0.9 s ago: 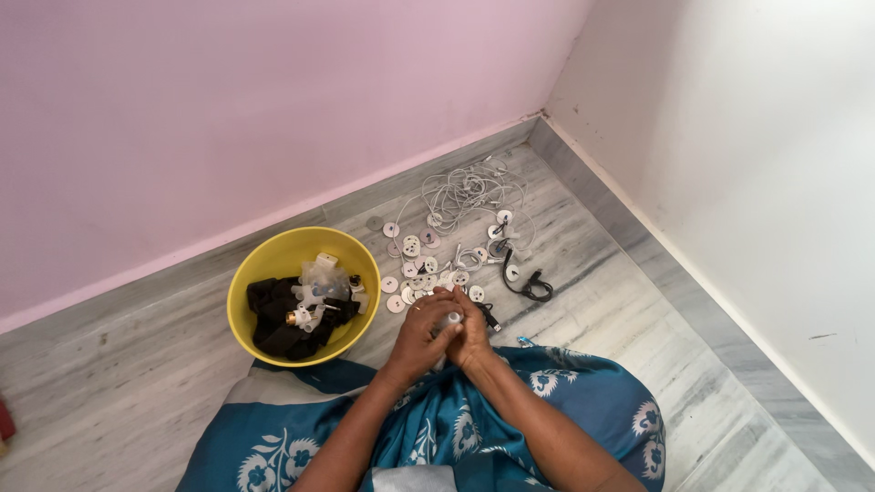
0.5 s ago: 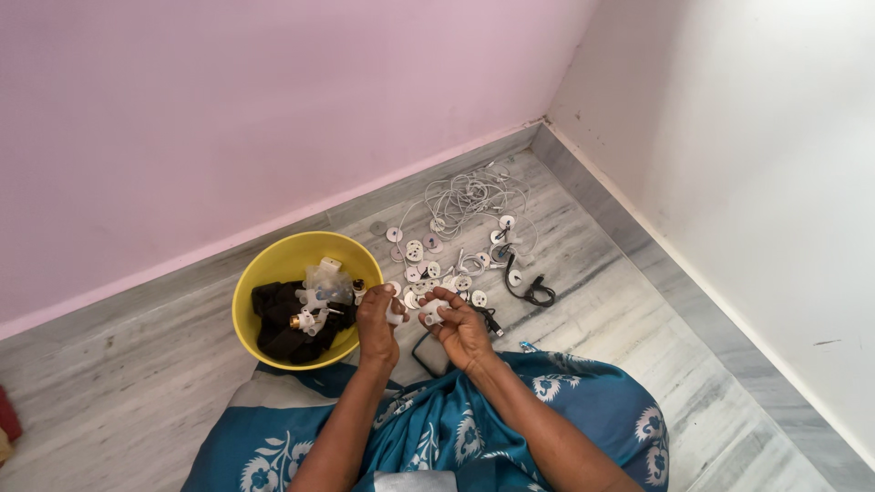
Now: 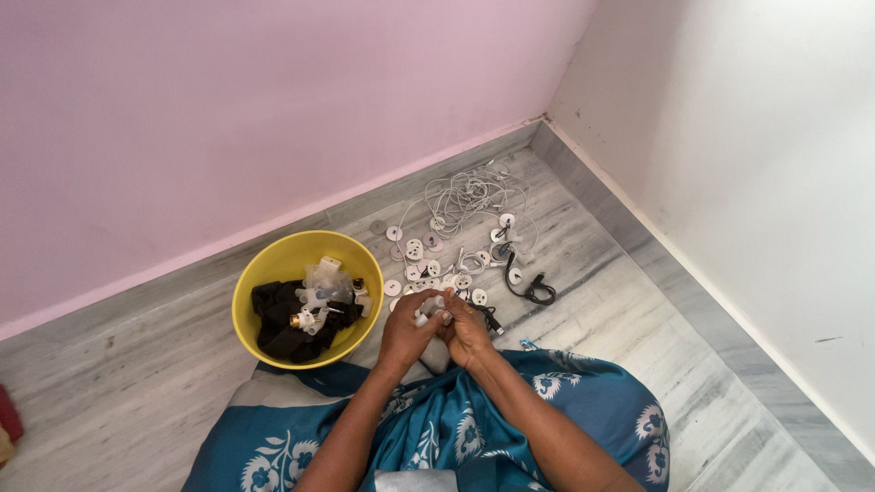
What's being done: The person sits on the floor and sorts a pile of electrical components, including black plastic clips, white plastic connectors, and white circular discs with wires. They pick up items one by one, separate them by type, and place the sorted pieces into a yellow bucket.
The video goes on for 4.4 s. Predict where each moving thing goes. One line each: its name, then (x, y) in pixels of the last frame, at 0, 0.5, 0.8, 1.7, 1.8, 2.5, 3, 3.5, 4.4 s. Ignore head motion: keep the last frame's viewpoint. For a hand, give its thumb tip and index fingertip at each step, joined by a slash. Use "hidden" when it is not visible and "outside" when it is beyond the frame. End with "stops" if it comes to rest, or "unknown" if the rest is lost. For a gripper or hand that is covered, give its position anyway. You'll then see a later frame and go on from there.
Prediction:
white plastic connector: (427, 310) (416, 326) (361, 302) (344, 336) stops
white plastic connector: (442, 314) (442, 318) (446, 315) (440, 300) (438, 299) (357, 282) (348, 275) stops
translucent white plastic connector: hidden hidden hidden hidden hidden hidden hidden (526, 242) (360, 278)
left hand: (446, 317)/(437, 294) (423, 294)/(429, 296) (329, 281)/(357, 277) (398, 282)/(394, 265) (436, 304)/(431, 279) (367, 285)/(360, 266) (383, 285)/(384, 275) (402, 293)/(402, 283) (374, 279)/(365, 259)
right hand: (451, 293)/(441, 299) (452, 289)/(435, 301) (457, 287)/(438, 299) (465, 282)/(439, 289) (466, 280)/(434, 285) (513, 258)/(518, 245) (514, 270)/(499, 241) (529, 254)/(520, 232) (467, 274)/(463, 258)

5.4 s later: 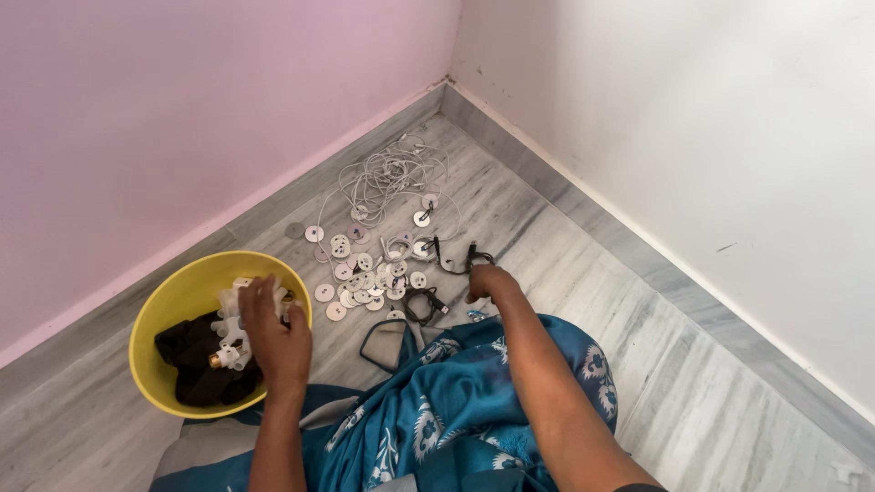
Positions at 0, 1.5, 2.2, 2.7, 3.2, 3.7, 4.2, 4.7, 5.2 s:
tangled white cables: (388, 175) (388, 175) (388, 175) (443, 195) (415, 198) (413, 193) (483, 188) (503, 170) (527, 162)
translucent white plastic connector: (284, 303) (290, 327) stops
left hand: (294, 305)/(273, 278) (368, 333)/(362, 317) (369, 333)/(364, 319) (369, 334)/(366, 319) (370, 337)/(366, 321) (373, 340)/(368, 326) (378, 344)/(374, 328) stops
right hand: (466, 303)/(475, 291) (398, 275)/(389, 255) (399, 223)/(399, 219) (620, 195)/(616, 191) (434, 218)/(455, 197) (413, 221)/(411, 219) (491, 168)/(486, 173) (548, 142)/(540, 146) (588, 114)/(578, 117)

